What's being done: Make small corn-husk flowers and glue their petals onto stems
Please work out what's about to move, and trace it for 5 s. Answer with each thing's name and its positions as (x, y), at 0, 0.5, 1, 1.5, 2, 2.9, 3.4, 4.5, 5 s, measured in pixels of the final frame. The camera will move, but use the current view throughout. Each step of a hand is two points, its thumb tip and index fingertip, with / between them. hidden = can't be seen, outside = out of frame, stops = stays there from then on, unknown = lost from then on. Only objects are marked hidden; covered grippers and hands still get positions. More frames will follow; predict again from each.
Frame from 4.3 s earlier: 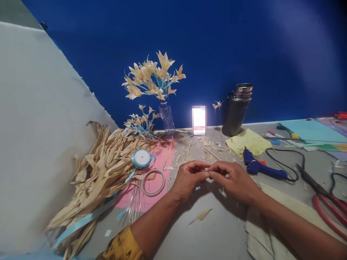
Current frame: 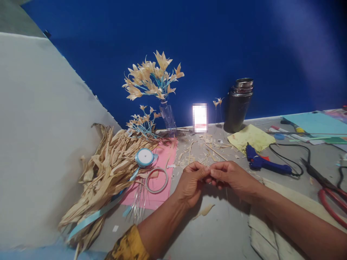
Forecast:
thin husk-wrapped flower stem: (209, 171) (208, 168) (208, 166) (208, 168) (210, 166) (218, 181) (221, 179) (211, 174) (212, 171)
black-handled scissors: (247, 181) (247, 181) (247, 181) (247, 181) (247, 181) (243, 185) (260, 192) (249, 187) (248, 193)
left hand: (212, 169)/(205, 175) (209, 163)/(206, 167) (208, 163)/(209, 162) (209, 164)/(203, 173) (214, 170)/(209, 165) (225, 182)/(218, 182) (220, 179)/(213, 178) (213, 172)/(207, 171) (212, 168)/(208, 169)
right hand: (206, 172)/(207, 181) (209, 167)/(208, 176) (208, 167)/(208, 177) (208, 170)/(206, 179) (209, 167)/(209, 172) (248, 188)/(251, 190) (262, 196)/(269, 194) (264, 198)/(262, 195) (268, 203)/(266, 199)

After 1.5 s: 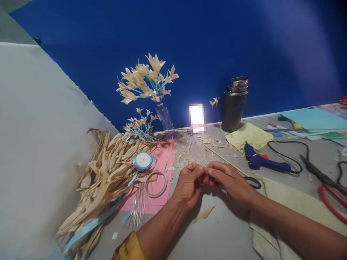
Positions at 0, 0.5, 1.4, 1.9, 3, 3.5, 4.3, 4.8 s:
thin husk-wrapped flower stem: (206, 170) (208, 168) (216, 183) (220, 180) (209, 176) (210, 172) (217, 179) (217, 176)
black-handled scissors: (244, 181) (244, 181) (243, 185) (259, 192) (249, 187) (248, 193) (222, 184) hidden
left hand: (206, 166)/(201, 175) (211, 171)/(206, 166) (224, 184)/(216, 184) (219, 180)/(212, 179) (211, 174)/(205, 172) (210, 169)/(206, 171) (216, 181)/(216, 184) (219, 182)/(217, 179)
right hand: (206, 171)/(204, 181) (206, 169)/(207, 174) (248, 188)/(251, 190) (262, 195)/(269, 193) (264, 197)/(262, 194) (268, 202)/(266, 198) (221, 177)/(223, 182) (222, 176)/(222, 179)

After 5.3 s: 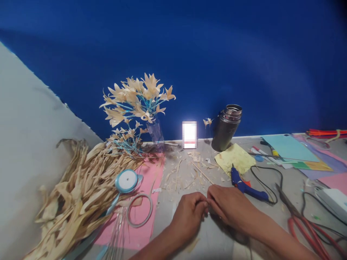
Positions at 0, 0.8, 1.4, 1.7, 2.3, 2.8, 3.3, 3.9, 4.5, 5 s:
thin husk-wrapped flower stem: (207, 201) (199, 198) (190, 185) (189, 184) (194, 190) (193, 185) (201, 188) (203, 186) (224, 156) (221, 156)
blue hot glue gun: (244, 186) (244, 186) (244, 186) (244, 186) (244, 186) (244, 186) (244, 186) (244, 186) (240, 182) (263, 170)
small corn-husk petal: hidden hidden (200, 159) (199, 159) (198, 185) (196, 182) (203, 186) (204, 186) (225, 158) (222, 157)
left hand: (206, 205)/(210, 212) (206, 197)/(204, 203) (192, 183)/(192, 186) (191, 183)/(191, 185) (194, 185)/(193, 186) (196, 184)/(193, 184) (200, 186)/(198, 186) (202, 185)/(201, 185) (227, 153)/(223, 155) (223, 155)/(222, 156)
right hand: (210, 199)/(212, 203) (200, 197)/(202, 200) (203, 161)/(201, 163) (202, 160)/(202, 162) (207, 195)/(197, 195) (203, 193)/(193, 189) (205, 185)/(208, 189) (204, 183)/(207, 189) (254, 194)/(241, 179) (261, 179)/(254, 179)

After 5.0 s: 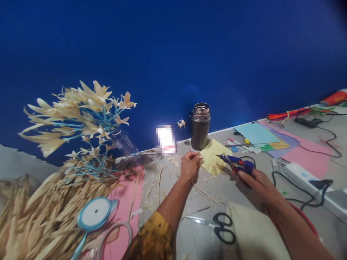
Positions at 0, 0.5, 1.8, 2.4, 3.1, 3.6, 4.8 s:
thin husk-wrapped flower stem: (201, 157) (206, 158) (205, 155) (209, 173) (211, 175) (211, 174) (212, 177)
blue hot glue gun: (237, 163) (232, 167) (222, 180) (221, 188) stops
small corn-husk petal: (201, 158) (207, 159) (202, 150) (209, 171) (211, 173) (211, 172) (213, 179)
left hand: (202, 156)/(201, 156) (208, 157)/(206, 157) (207, 154)/(206, 154) (209, 172)/(210, 171) (215, 176)/(212, 174) (215, 176)/(212, 175) (214, 180)/(210, 181)
right hand: (237, 173)/(233, 173) (234, 173)/(228, 177) (230, 183)/(222, 173) (217, 174)/(211, 173) (211, 170)/(212, 169) (212, 170)/(212, 168) (216, 176)/(211, 173)

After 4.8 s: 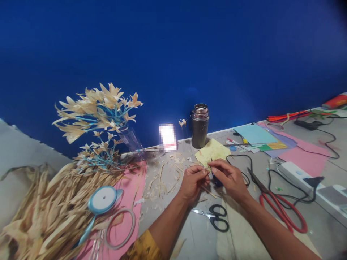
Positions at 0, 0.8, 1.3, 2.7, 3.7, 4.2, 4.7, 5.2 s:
thin husk-wrapped flower stem: (208, 170) (211, 172) (203, 175) (175, 199) (168, 189) (168, 189) (161, 185) (184, 205)
small corn-husk petal: (209, 172) (211, 170) (204, 177) (173, 199) hidden hidden hidden (187, 212)
small corn-husk petal: hidden hidden hidden hidden (179, 161) (180, 164) (174, 170) (185, 191)
left hand: (209, 172)/(207, 173) (212, 174)/(211, 172) (204, 173)/(205, 177) (176, 196)/(176, 199) (168, 187)/(168, 191) (169, 187)/(168, 191) (161, 185)/(163, 188) (185, 205)/(186, 207)
right hand: (212, 169)/(208, 167) (212, 169)/(213, 172) (213, 169)/(211, 169) (195, 177)/(197, 183) (181, 163)/(182, 166) (181, 159)/(182, 161) (177, 165)/(176, 168) (189, 188)/(186, 191)

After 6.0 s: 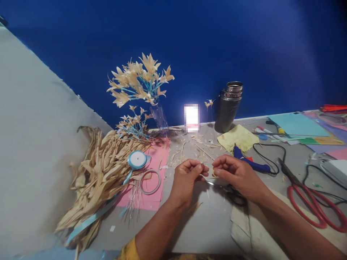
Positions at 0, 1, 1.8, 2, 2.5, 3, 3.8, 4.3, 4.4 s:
thin husk-wrapped flower stem: (204, 166) (211, 146) (221, 135) (223, 136) (225, 137) (226, 136) stops
blue hot glue gun: hidden (237, 156) (259, 146) (254, 147) (252, 151) (255, 150) (255, 153) (247, 157) (245, 157)
left hand: (205, 164)/(201, 167) (214, 146)/(211, 148) (224, 134)/(220, 136) (226, 133)/(221, 136) (227, 134)/(222, 136) (231, 133)/(224, 135) stops
right hand: (213, 170)/(213, 168) (239, 162)/(235, 159) (259, 153)/(249, 155) (254, 152)/(246, 161) (253, 157)/(246, 163) (254, 159)/(245, 161) (252, 163)/(245, 158) (247, 163)/(241, 160) (246, 164)/(241, 161)

